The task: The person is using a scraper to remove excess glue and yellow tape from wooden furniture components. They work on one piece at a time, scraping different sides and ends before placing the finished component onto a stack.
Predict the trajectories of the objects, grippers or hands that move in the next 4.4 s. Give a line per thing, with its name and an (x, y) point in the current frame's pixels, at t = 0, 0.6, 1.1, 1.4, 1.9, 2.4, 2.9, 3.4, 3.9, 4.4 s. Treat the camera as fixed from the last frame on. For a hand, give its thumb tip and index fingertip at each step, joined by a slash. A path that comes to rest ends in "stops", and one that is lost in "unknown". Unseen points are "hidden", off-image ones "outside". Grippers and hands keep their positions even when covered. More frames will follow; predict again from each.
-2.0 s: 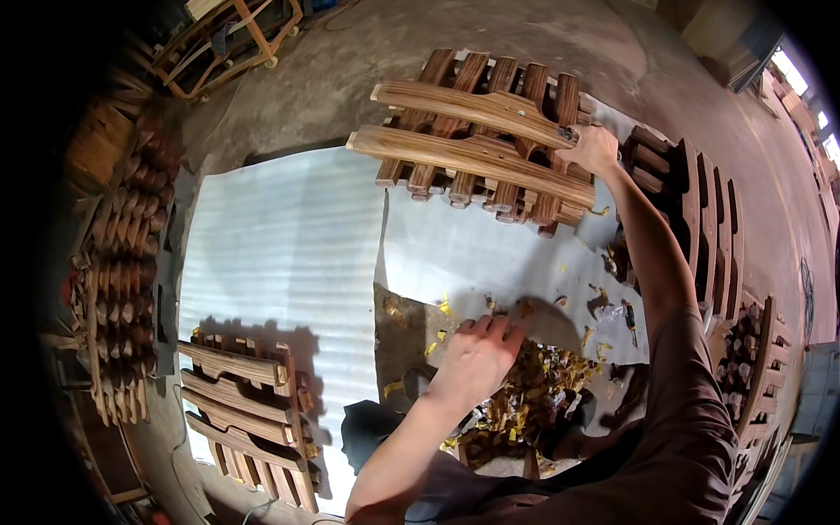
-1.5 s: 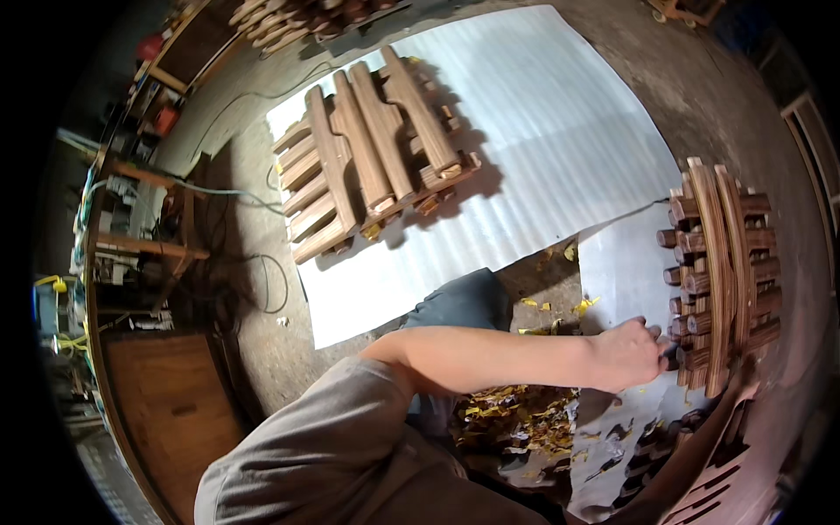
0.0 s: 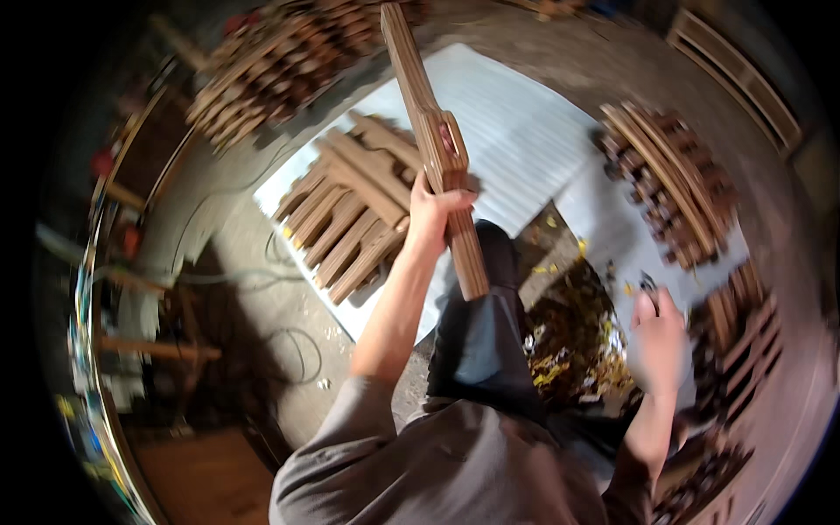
wooden rail with slot and double tenon: (437, 142) (638, 253) (638, 264) (632, 268) (676, 288) (663, 272) (666, 279) (614, 273) (600, 286) (585, 281)
small metal scraper: (648, 287) (661, 281) (653, 296) (678, 318) (725, 281) (660, 316) (711, 302) (689, 322) (667, 339) (653, 361)
piece of yellow tape: hidden hidden hidden hidden (767, 196) (689, 234) (690, 271) (696, 317) (647, 326) (641, 340)
left hand: (471, 190)/(457, 169) (615, 302)/(612, 265) (609, 306)/(613, 270) (603, 315)/(611, 278) (605, 339)/(620, 291) (670, 297)/(667, 247) (651, 319)/(656, 275) (627, 318)/(658, 288) (593, 317)/(632, 293) (599, 320)/(640, 296)
right hand: (642, 296)/(645, 295) (665, 293)/(669, 299) (657, 297)/(651, 306) (661, 310)/(665, 310) (709, 266)/(717, 258) (636, 307)/(647, 298) (692, 286)/(707, 276) (698, 324)/(702, 325) (654, 328)/(658, 328) (645, 340)/(651, 340)

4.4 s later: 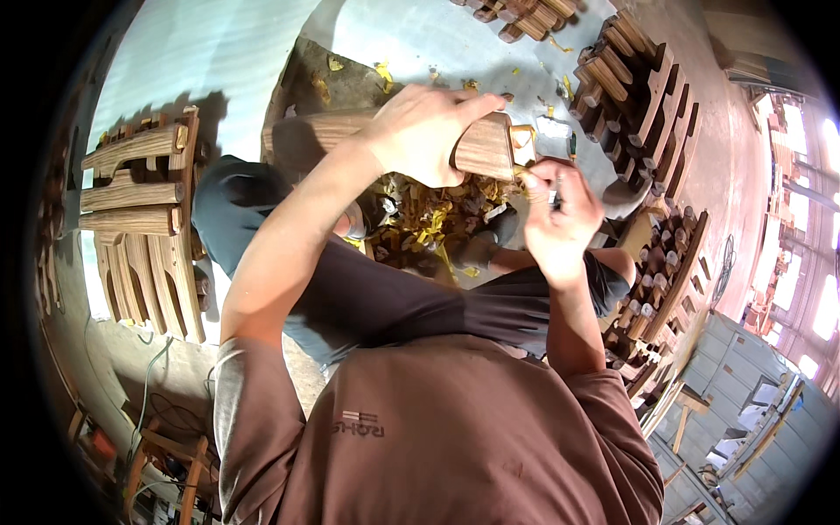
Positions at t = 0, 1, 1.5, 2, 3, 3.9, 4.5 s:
wooden rail with slot and double tenon: (381, 142) (404, 130) (292, 82) (366, 81) (652, 145) (708, 297) (701, 285)
small metal scraper: (555, 198) hidden hidden (517, 189) (578, 182) (667, 329) (662, 323)
piece of yellow tape: (522, 175) (707, 90) (479, 222) hidden hidden hidden hidden
right hand: (530, 171)/(539, 168) (716, 108)/(719, 109) (500, 222)/(498, 217) (502, 188)/(528, 164) (573, 194)/(598, 189) (661, 327)/(665, 329) (655, 320)/(663, 323)

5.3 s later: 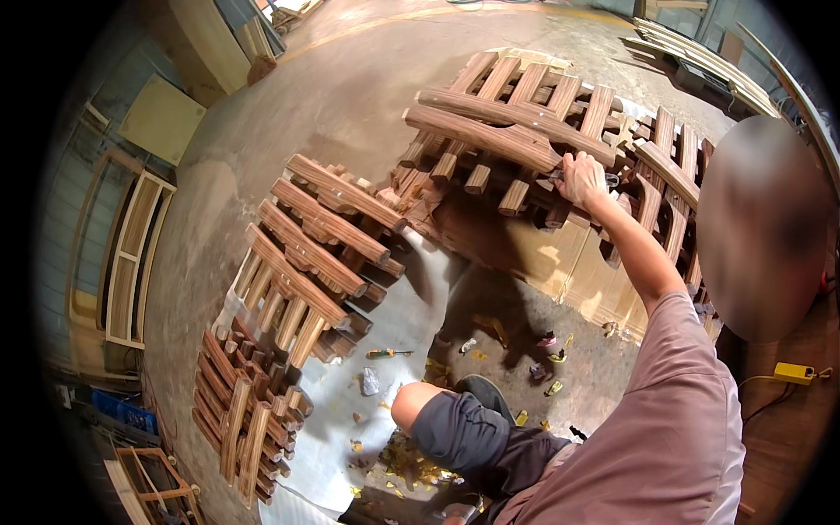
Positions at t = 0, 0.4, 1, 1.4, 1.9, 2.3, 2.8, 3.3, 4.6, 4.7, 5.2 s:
dark curved wooden rail: (486, 136) (491, 115) (507, 86) hidden hidden hidden hidden hidden hidden hidden hidden
small metal scraper: (558, 173) (565, 144) (579, 115) (517, 177) (398, 302) (375, 429) (416, 429) (387, 508) outside outside (426, 442)
left hand: outside outside (318, 520)/(320, 523) outside outside outside outside outside outside outside outside
right hand: (559, 181)/(571, 163) (566, 153)/(577, 138) (583, 119)/(588, 109) (569, 105)/(570, 95) (397, 311)/(400, 300) (378, 437)/(375, 430) (422, 438)/(422, 431) (392, 518)/(397, 514) outside outside (424, 446)/(422, 438)

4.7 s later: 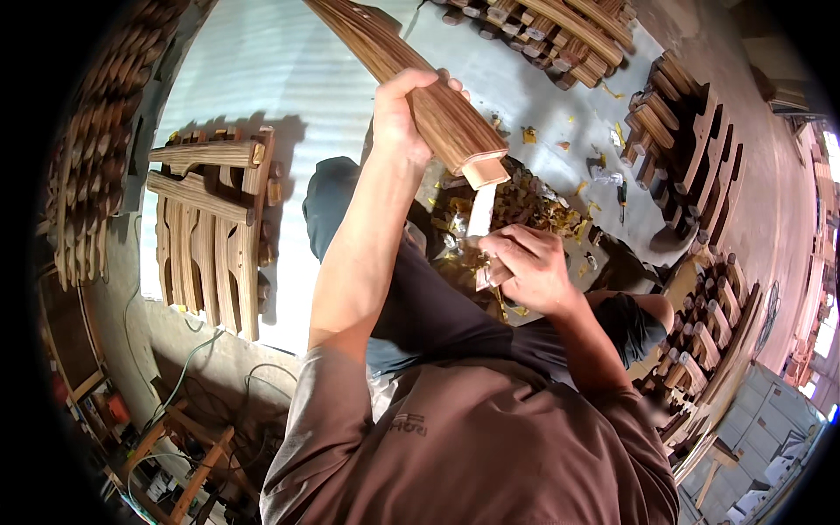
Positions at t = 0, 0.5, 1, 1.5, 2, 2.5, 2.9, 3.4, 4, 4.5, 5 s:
slotted wooden rail with two holes: (377, 46) (404, 7) (449, 69) (489, 97) (475, 86) (467, 56) (624, 148) (675, 252) (705, 166) (696, 108) (694, 104)
small metal scraper: (484, 276) (567, 238) (623, 201) (543, 119) (632, 147) (585, 215) (618, 218) (650, 222) (678, 226) (672, 141) (667, 128)
left hand: (433, 73)/(442, 74) (442, 105)/(465, 60) (417, 72)/(472, 85) (475, 110)/(504, 104) (488, 94)/(493, 97) (465, 91)/(452, 73) (531, 154)/(552, 113) (586, 172)/(626, 145) (485, 164)/(499, 143) (455, 183)/(467, 149) (449, 184)/(462, 149)
right hand: (506, 251)/(489, 240) (563, 236)/(571, 234) (587, 196)/(588, 188) (539, 116)/(528, 84) (595, 132)/(598, 130) (595, 221)/(594, 201) (634, 228)/(648, 195) (655, 269)/(667, 250) (663, 229)/(670, 230) (663, 143)/(671, 149) (661, 125)/(668, 140)

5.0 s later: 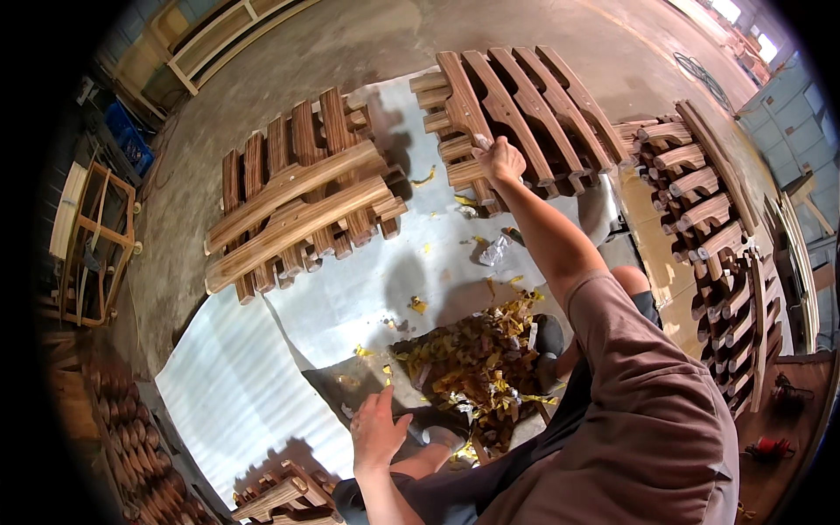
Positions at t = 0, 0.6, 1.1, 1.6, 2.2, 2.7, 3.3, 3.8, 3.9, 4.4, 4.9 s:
slotted wooden rail with two holes: (296, 521) (296, 521) (296, 521) (296, 521) outside (271, 520) (358, 379) (375, 364) (363, 375) (357, 414) (383, 396)
small metal scraper: (483, 143) (492, 316) (484, 311) hidden hidden (494, 296) (384, 408) (400, 404) (418, 406) (495, 362) (485, 392)
left hand: (408, 417)/(389, 388) (364, 428)/(341, 405) (330, 512)/(324, 512) (366, 522)/outside (317, 521)/(317, 516) (291, 518)/(284, 512) (408, 398)/(355, 388) (416, 392)/(361, 385) (403, 399)/(352, 389) (401, 443)/(367, 388) (373, 486)/(359, 379)
right hand: (478, 149)/(496, 149) (512, 320)/(512, 313) (512, 317)/(511, 312) (533, 302)/(533, 294) (546, 295)/(546, 286) (486, 310)/(487, 302) (388, 410)/(363, 403) (406, 390)/(393, 389) (420, 398)/(413, 398) (479, 382)/(476, 373) (480, 421)/(462, 396)

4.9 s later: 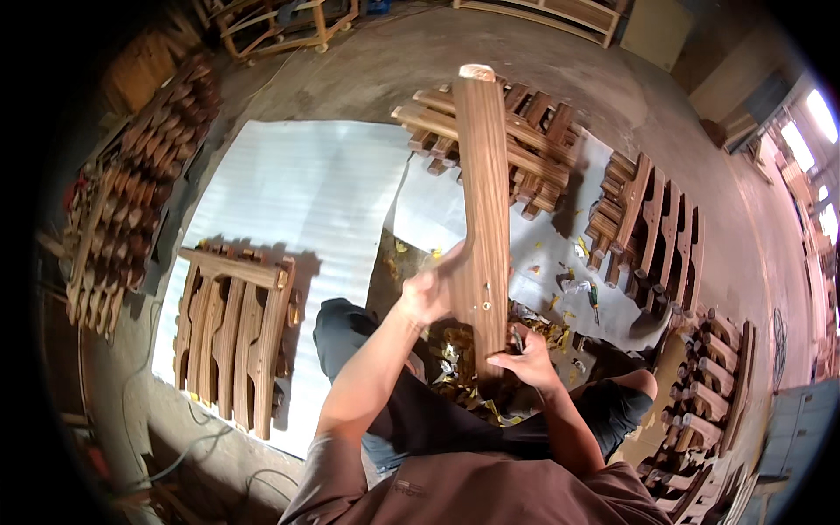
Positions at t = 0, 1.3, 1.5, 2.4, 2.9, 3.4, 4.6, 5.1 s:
slotted wooden rail with two holes: (483, 262) (435, 280) (455, 275) (444, 270) (447, 283) (458, 281) (655, 238) (661, 208)
small metal scraper: (516, 341) (549, 320) (577, 328) (567, 349) (526, 358) (524, 360) (667, 299) hidden
left hand: (446, 284)/(495, 232) (462, 289)/(487, 254) (479, 291)/(505, 252) (439, 221)/(439, 188) (370, 201)/(382, 184) (401, 198)/(416, 195) (446, 258)/(445, 248) (456, 266)/(457, 254)
right hand: (492, 357)/(498, 330) (538, 310)/(541, 304) (569, 317)/(567, 308) (557, 344)/(561, 346) (514, 362)/(535, 327) (513, 369)/(532, 358) (659, 302)/(668, 302) (665, 255)/(661, 262)

